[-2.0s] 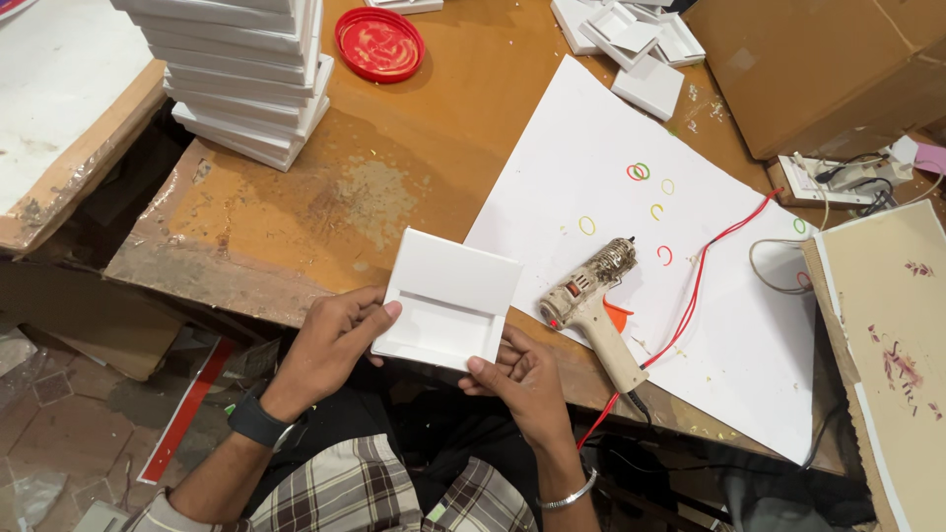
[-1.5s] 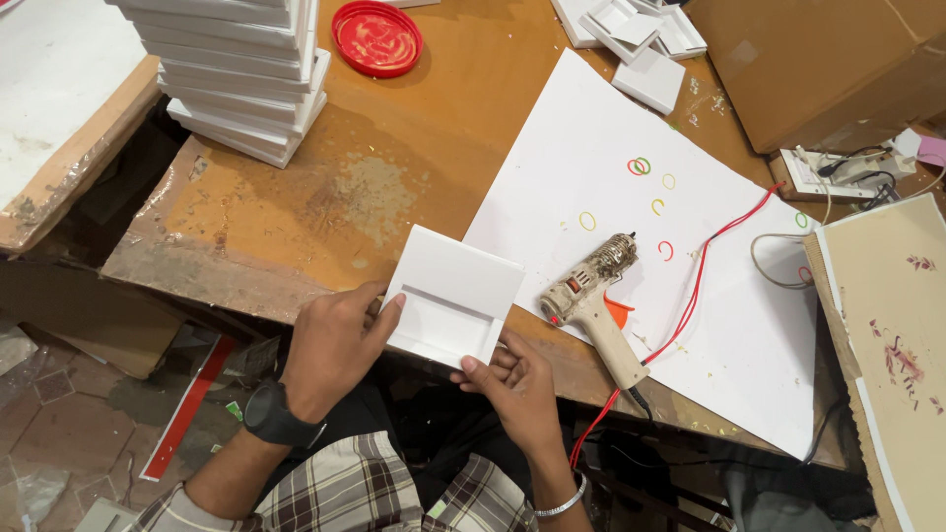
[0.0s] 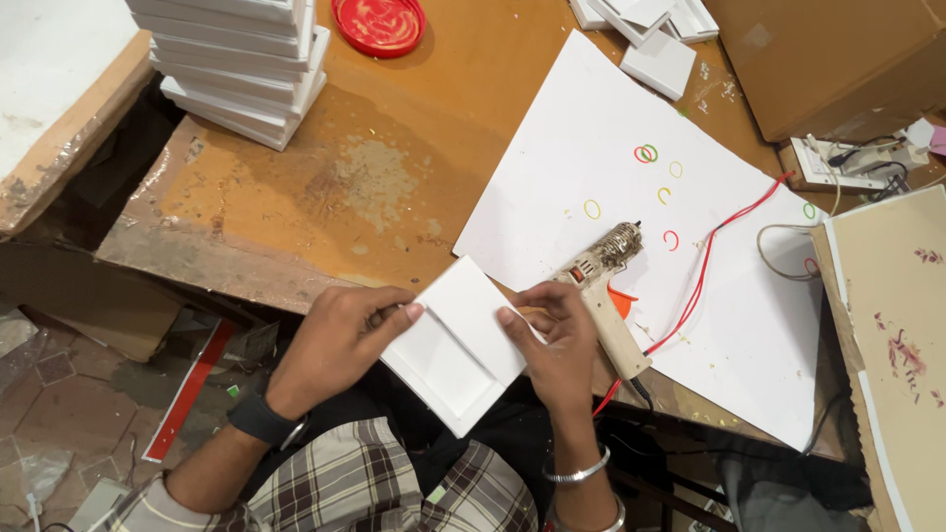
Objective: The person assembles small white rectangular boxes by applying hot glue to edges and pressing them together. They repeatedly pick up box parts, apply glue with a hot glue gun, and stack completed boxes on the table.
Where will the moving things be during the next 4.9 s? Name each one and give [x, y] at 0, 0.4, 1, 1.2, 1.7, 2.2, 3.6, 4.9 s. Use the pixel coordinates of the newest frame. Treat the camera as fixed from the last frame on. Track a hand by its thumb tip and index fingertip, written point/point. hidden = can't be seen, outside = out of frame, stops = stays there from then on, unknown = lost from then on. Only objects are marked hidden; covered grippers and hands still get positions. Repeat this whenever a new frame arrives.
white recessed cardboard box: [461, 346] [448, 326] [392, 268] [390, 261] [376, 254] [378, 252] [381, 256] [370, 263]
hot glue gun: [594, 281] [594, 281] [594, 281] [594, 281] [629, 290] [527, 361] [547, 364] [520, 360]
left hand: [418, 310]/[414, 302] [404, 306]/[402, 269] [348, 255]/[329, 212] [373, 306]/[363, 261] [403, 311]/[392, 304] [401, 299]/[399, 303] [392, 311]/[392, 289] [417, 288]/[408, 295]
right hand: [502, 311]/[525, 292] [500, 313]/[510, 295] [578, 307]/[605, 286] [570, 327]/[646, 275] [613, 306]/[613, 299] [519, 402]/[500, 376] [546, 397]/[531, 354] [509, 398]/[488, 385]

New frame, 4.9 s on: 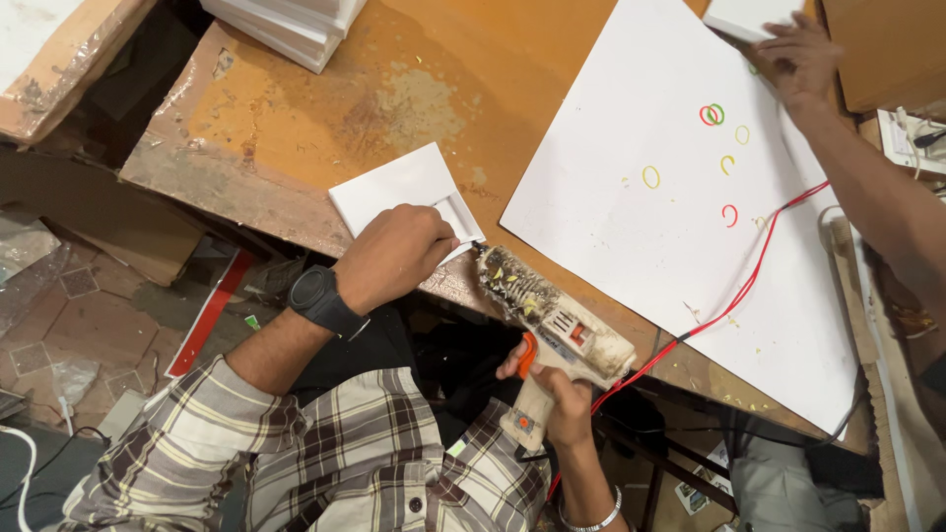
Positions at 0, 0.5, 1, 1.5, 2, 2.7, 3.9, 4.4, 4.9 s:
white recessed cardboard box: [406, 211] [404, 213] [420, 218] [397, 216] [400, 217] [402, 224] [397, 240] stops
hot glue gun: [560, 332] [500, 370] [683, 330] [571, 346] [554, 340] [652, 310] [645, 249] stops
left hand: [454, 243]/[443, 250] [450, 246]/[439, 250] [379, 269]/[390, 264] [452, 250]/[440, 255] [452, 249]/[443, 253] [441, 229]/[445, 204] [407, 192]/[408, 165] [409, 191]/[410, 163] [401, 305]/[417, 280]
right hand: [538, 369]/[517, 353] [487, 411]/[469, 394] [650, 359]/[640, 329] [552, 384]/[534, 356] [535, 379]/[518, 360] [621, 336]/[621, 322] [450, 312]/[435, 277] [446, 317]/[435, 276] [445, 321]/[437, 281]

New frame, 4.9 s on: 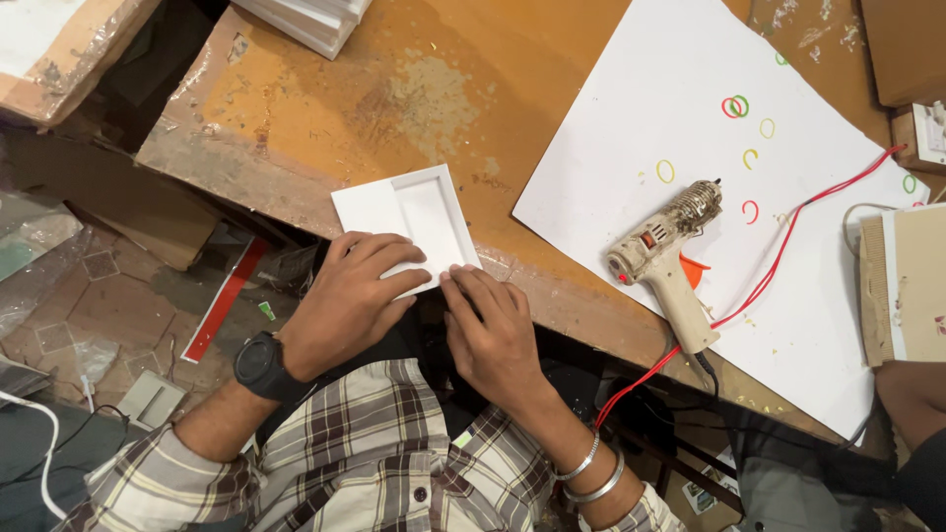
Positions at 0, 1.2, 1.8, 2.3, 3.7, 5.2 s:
white recessed cardboard box: [405, 235] [411, 214] [394, 211] [391, 199] [414, 192] [418, 201]
left hand: [409, 301]/[425, 276] [382, 281]/[402, 270] [407, 301]/[424, 278] [382, 280]/[379, 256] [366, 277]/[382, 249] [362, 236]/[350, 197]
right hand: [454, 317]/[445, 276] [584, 301]/[580, 274] [510, 311]/[515, 290] [459, 277]/[460, 261] [411, 296]/[408, 245] [465, 308]/[479, 283]

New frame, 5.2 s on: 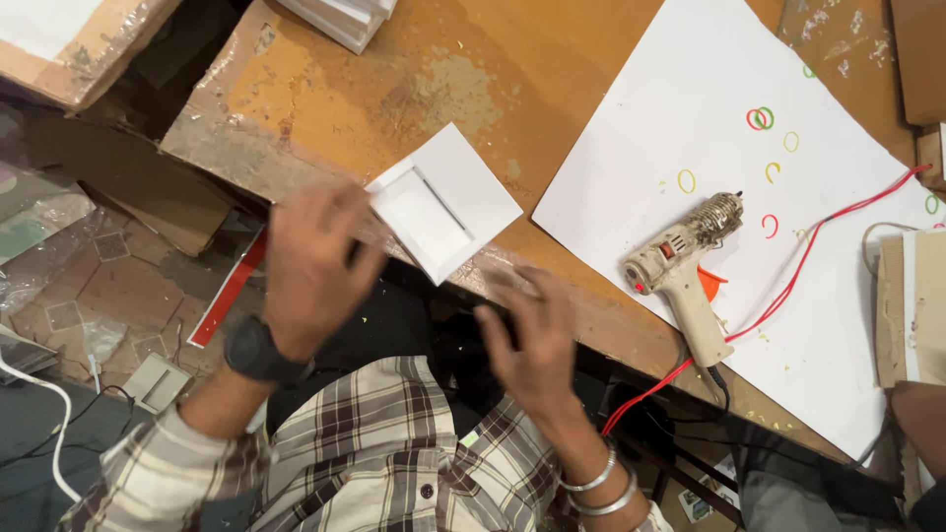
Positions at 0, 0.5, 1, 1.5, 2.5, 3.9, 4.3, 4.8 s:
hot glue gun: [680, 259] [680, 259] [680, 259] [680, 259] [680, 259] [642, 286] [492, 296] [516, 328]
left hand: [382, 235]/[374, 195] [395, 266]/[401, 248] [398, 256]/[402, 245] [370, 273]/[377, 228] [367, 245]/[363, 213] [443, 197]/[441, 192] [441, 190]/[425, 205] [437, 189]/[424, 209]
right hand: [480, 311]/[496, 287] [578, 266]/[590, 259] [424, 257]/[419, 235] [438, 270]/[431, 234] [489, 272]/[504, 233] [621, 318]/[623, 285] [504, 334]/[479, 310] [523, 366]/[508, 345]

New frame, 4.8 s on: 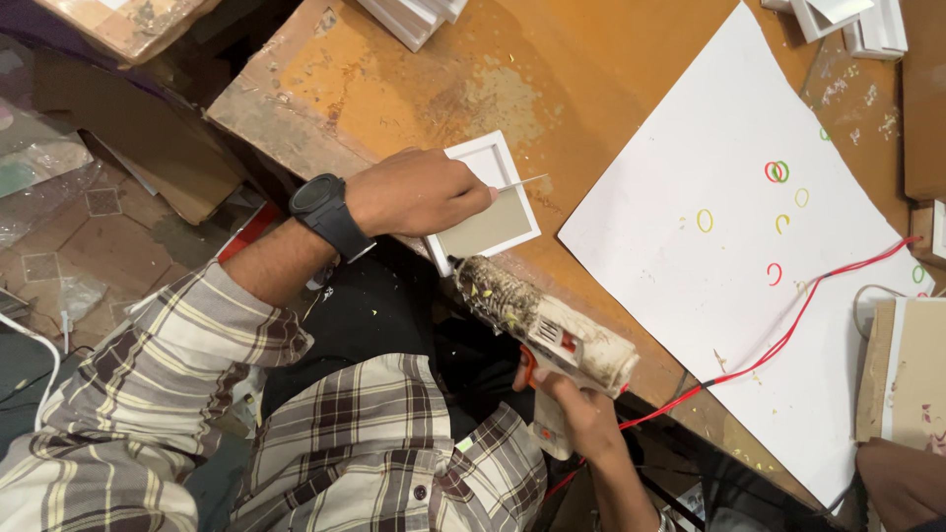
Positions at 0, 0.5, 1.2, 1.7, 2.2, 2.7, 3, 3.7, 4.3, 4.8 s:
white recessed cardboard box: [471, 202] [474, 205] [475, 199] [469, 192] [473, 196] [464, 204] [466, 214] [479, 338] [466, 336] [475, 317]
hot glue gun: [551, 340] [618, 314] [565, 313] [710, 289] [695, 292] stops
left hand: [482, 192]/[460, 209] [484, 195]/[462, 209] [488, 196]/[458, 212] [463, 248]/[481, 194] [457, 298]/[459, 230] [449, 310]/[449, 237] [434, 279]/[415, 245] [447, 297]/[454, 289] [429, 257]/[450, 264] [434, 289]/[457, 280]
right hand: [542, 377]/[527, 354] [605, 348]/[583, 330] [551, 345]/[537, 332] [678, 316]/[717, 302] [449, 299]/[473, 221] [520, 244]/[544, 204] [513, 255]/[529, 237] [548, 319]/[552, 299] [521, 344]/[511, 321] [537, 330]/[517, 319]

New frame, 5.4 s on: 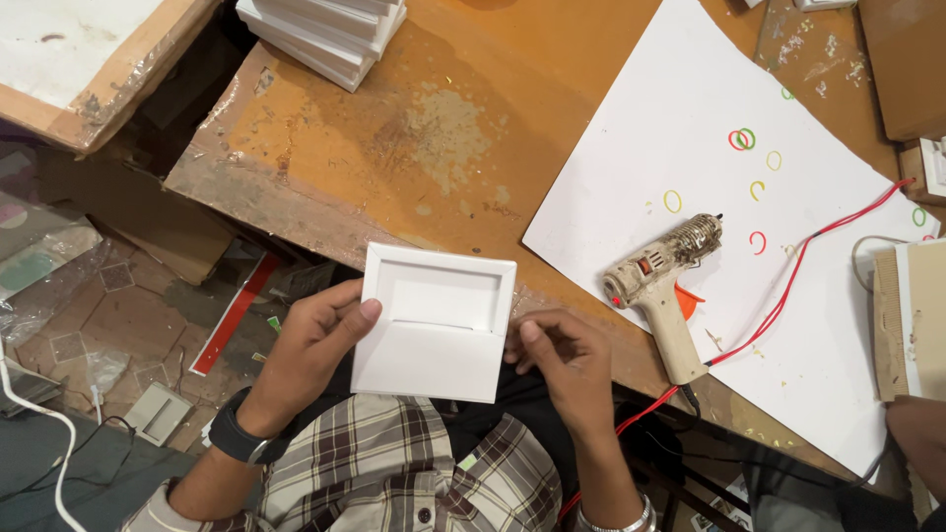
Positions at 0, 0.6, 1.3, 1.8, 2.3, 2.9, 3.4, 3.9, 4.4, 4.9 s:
white recessed cardboard box: [435, 322] [433, 319] outside hidden hidden outside outside hidden hidden hidden
white recessed cardboard box: hidden hidden hidden hidden hidden hidden outside [477, 264] [481, 268] [513, 297]
left hand: [372, 304]/[401, 285] [370, 305]/[397, 287] [360, 184]/[363, 162] [380, 201]/[378, 178] [485, 189]/[492, 132] [491, 197]/[491, 147] [478, 190]/[478, 142] [434, 177]/[422, 147] [440, 271]/[420, 241] [461, 296]/[452, 254]
right hand: [532, 327]/[518, 332] [519, 336]/[507, 325] outside outside [537, 17]/outside outside outside [496, 331]/[503, 308] [513, 289]/[542, 262] [551, 308]/[571, 284]

